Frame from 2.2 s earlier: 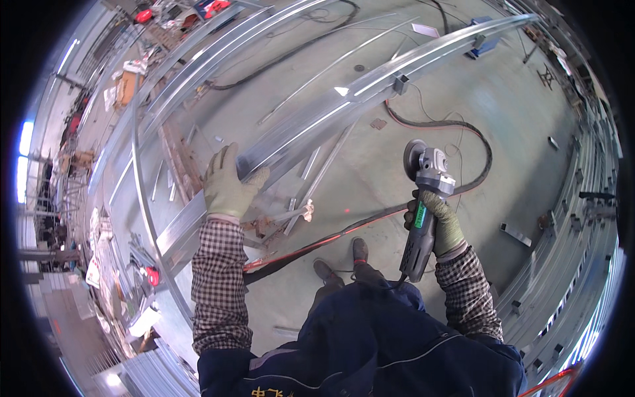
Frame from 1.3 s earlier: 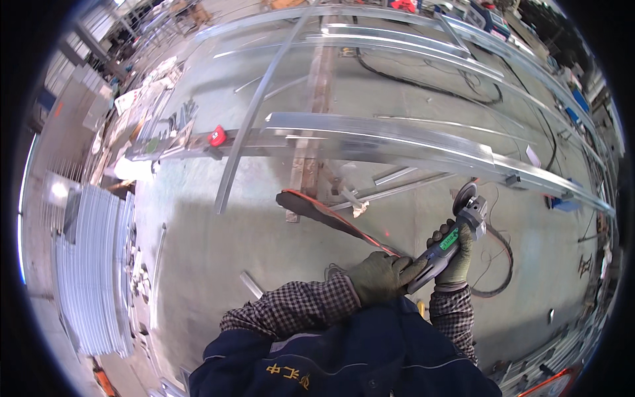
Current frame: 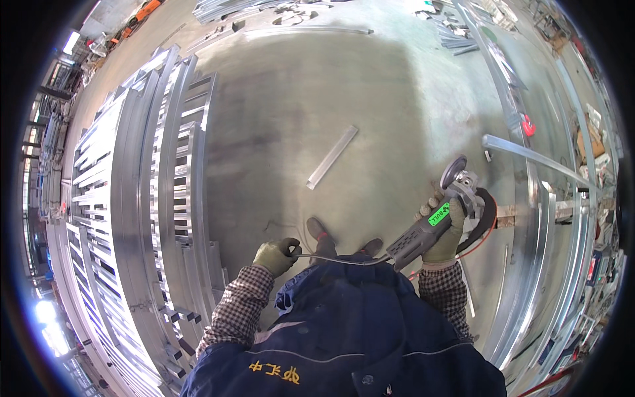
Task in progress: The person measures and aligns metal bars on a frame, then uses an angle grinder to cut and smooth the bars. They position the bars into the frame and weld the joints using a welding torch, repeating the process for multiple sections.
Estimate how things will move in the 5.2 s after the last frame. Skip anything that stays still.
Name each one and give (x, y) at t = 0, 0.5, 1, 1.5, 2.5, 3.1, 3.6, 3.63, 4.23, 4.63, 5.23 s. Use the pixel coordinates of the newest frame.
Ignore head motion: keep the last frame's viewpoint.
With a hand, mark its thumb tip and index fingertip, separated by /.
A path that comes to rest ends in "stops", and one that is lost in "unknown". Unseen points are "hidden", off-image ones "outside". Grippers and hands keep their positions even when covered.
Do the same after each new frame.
grey angle grinder with green label: (440, 214) (361, 167) (259, 125) (227, 128) (216, 125) (254, 138) (267, 168) (271, 167) (228, 221) (232, 229) hidden
left hand: (299, 251)/(296, 244) (243, 246)/(244, 241) (225, 187)/(251, 182) (235, 163)/(237, 166) (222, 167)/(211, 164) (217, 207)/(223, 204) (237, 186)/(242, 178) (240, 186)/(244, 180) (233, 234)/(235, 234) (237, 261)/(238, 262) (240, 213)/(241, 215)
right hand: (455, 201)/(439, 195) (372, 146)/(356, 149) (264, 105)/(254, 119) (222, 123)/(226, 135) (203, 149)/(210, 147) (253, 124)/(253, 132) (271, 152)/(271, 164) (273, 151)/(274, 162) (359, 196)/(362, 200) (338, 189)/(343, 190) (348, 197)/(352, 203)

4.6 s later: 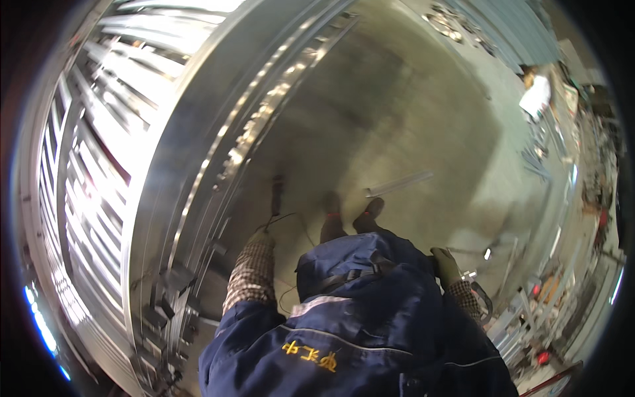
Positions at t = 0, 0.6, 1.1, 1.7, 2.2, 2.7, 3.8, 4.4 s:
short mitred square metal tube: (547, 360) (547, 360) (547, 360) (547, 360) (519, 381) (493, 379) (534, 346) (528, 344)
left hand: (268, 233)/(265, 230) (303, 187)/(299, 187) (403, 181)/(396, 179) (511, 274)/(508, 273) (511, 328)/(514, 330) (503, 329)/(503, 319) (506, 325)/(512, 318) (499, 328)/(507, 317)
right hand: (432, 252)/(429, 251) (424, 254)/(418, 255) (446, 276)/(437, 274) (477, 308)/(470, 303) (471, 349)/(467, 343) (459, 364)/(459, 353) (518, 333)/(512, 327) (510, 327)/(503, 322)

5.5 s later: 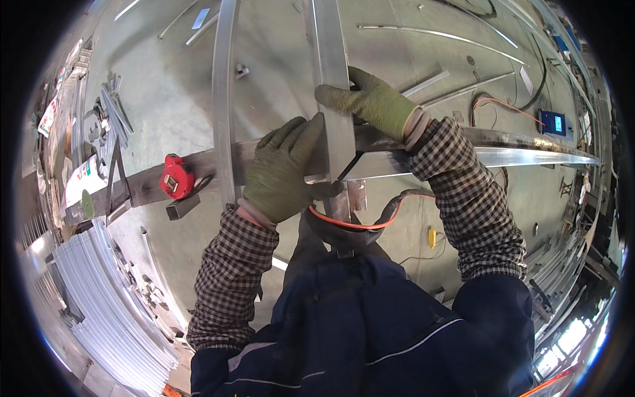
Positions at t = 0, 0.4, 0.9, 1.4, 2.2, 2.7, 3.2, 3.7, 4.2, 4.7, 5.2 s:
short mitred square metal tube: (330, 55) (335, 69) (336, 77) (337, 82) (342, 88) (338, 93) (329, 98) (329, 101) (337, 90) (335, 58) (322, 57)
left hand: (328, 187)/(319, 115) (335, 188)/(321, 110) (334, 187)/(323, 104) (334, 187)/(324, 107) (337, 186)/(326, 106) (333, 188)/(323, 107) (331, 187)/(319, 122) (328, 190)/(316, 131) (331, 178)/(321, 104) (333, 172)/(370, 128) (334, 168)/(371, 135)
right hand: (317, 95)/(323, 82) (342, 105)/(347, 91) (325, 85)/(330, 81) (326, 89)/(329, 90) (393, 187)/(383, 145) (392, 188)/(380, 146) (392, 181)/(380, 154) (387, 193)/(375, 155) (387, 176)/(379, 132) (371, 168)/(382, 120) (386, 166)/(386, 128)

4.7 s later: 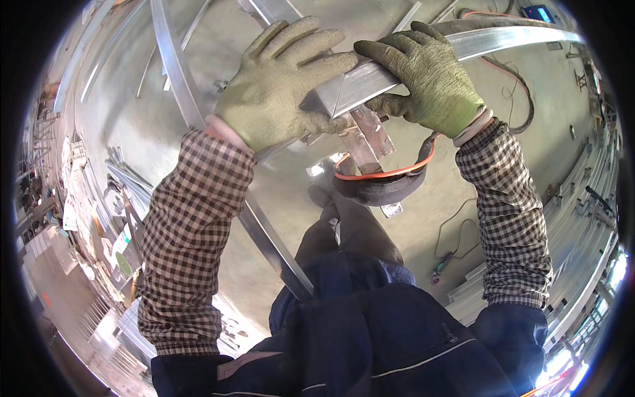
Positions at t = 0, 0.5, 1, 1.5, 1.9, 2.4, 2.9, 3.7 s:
short mitred square metal tube: (278, 12) (266, 18) (273, 5) (264, 20) outside outside stops
silver handheld welding torch: hidden hidden hidden hidden hidden (329, 191) (349, 251) (397, 348)
left hand: (335, 120)/(348, 54) (334, 116)/(354, 62) (335, 119)/(355, 61) (341, 112)/(361, 58) (351, 110)/(361, 47) (315, 234)/(318, 193) (362, 337)/(358, 339) (360, 358)/(377, 332)
right hand: (376, 101)/(359, 43) (392, 93)/(368, 50) (385, 95)/(367, 49) (385, 95)/(379, 38) (328, 195)/(331, 181) (344, 205)/(347, 198) (372, 328)/(386, 309) (365, 358)/(396, 339)

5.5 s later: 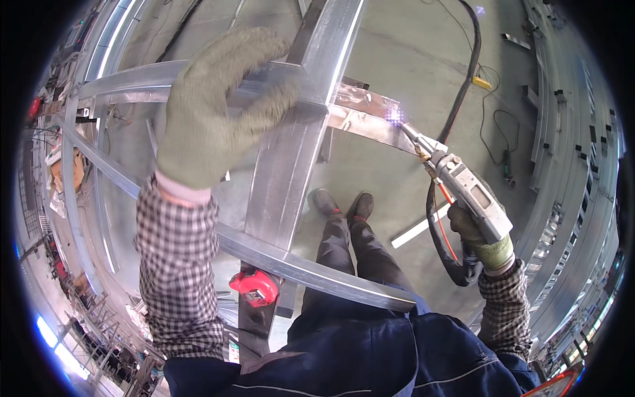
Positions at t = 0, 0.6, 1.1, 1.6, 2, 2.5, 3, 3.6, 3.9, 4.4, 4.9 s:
short mitred square metal tube: (159, 79) (168, 76) (164, 66) (157, 66) (141, 66) (139, 66) (136, 67) (132, 67) stops
silver handheld welding torch: (464, 189) (467, 204) (421, 216) (416, 217) (417, 216) (421, 215) stops
left hand: (291, 89)/(282, 44) (299, 74)/(297, 47) (301, 107)/(304, 63) (296, 99)/(304, 63) (274, 97)/(303, 64) (274, 94)/(299, 64) (276, 94)/(300, 68) (274, 93)/(298, 64) stops
right hand: (453, 212)/(454, 187) (451, 226)/(456, 204) (411, 246)/(412, 195) (403, 243)/(403, 190) (401, 241)/(401, 186) (400, 243)/(401, 185) (398, 244)/(400, 184) (398, 243)/(402, 183) (398, 244)/(403, 183) (398, 244)/(403, 181) (401, 242)/(408, 179)

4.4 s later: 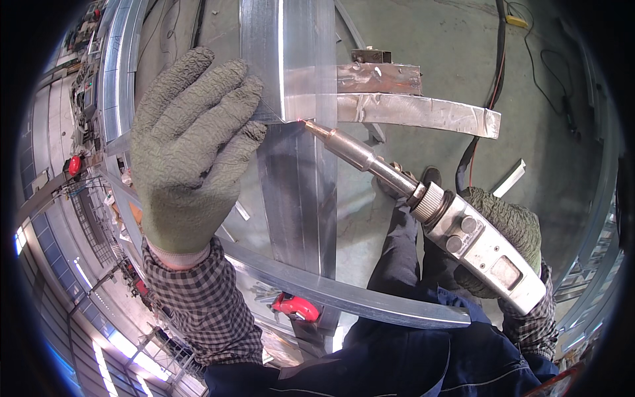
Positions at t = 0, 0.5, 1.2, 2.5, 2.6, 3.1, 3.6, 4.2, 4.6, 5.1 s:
short mitred square metal tube: (119, 145) (119, 145) (116, 145) (153, 133) stops
silver handheld welding torch: (472, 238) (471, 238) (471, 238) (509, 240) (517, 241) (528, 217) (487, 224) (447, 374) outside outside
left hand: (239, 127)/(249, 87) (238, 127)/(247, 87) (239, 129)/(248, 87) (260, 125)/(260, 92) (256, 127)/(253, 100) (420, 309)/(412, 300) (428, 327)/(424, 312) (431, 361)/(425, 341) (446, 369)/(430, 356) (399, 382)/(382, 371)
right hand: (437, 271)/(437, 192) (442, 268)/(444, 188) (449, 268)/(453, 187) (486, 267)/(494, 218) (493, 268)/(501, 216) (524, 262)/(511, 201) (491, 272)/(475, 222) (446, 383)/(427, 365) outside/(371, 395) outside

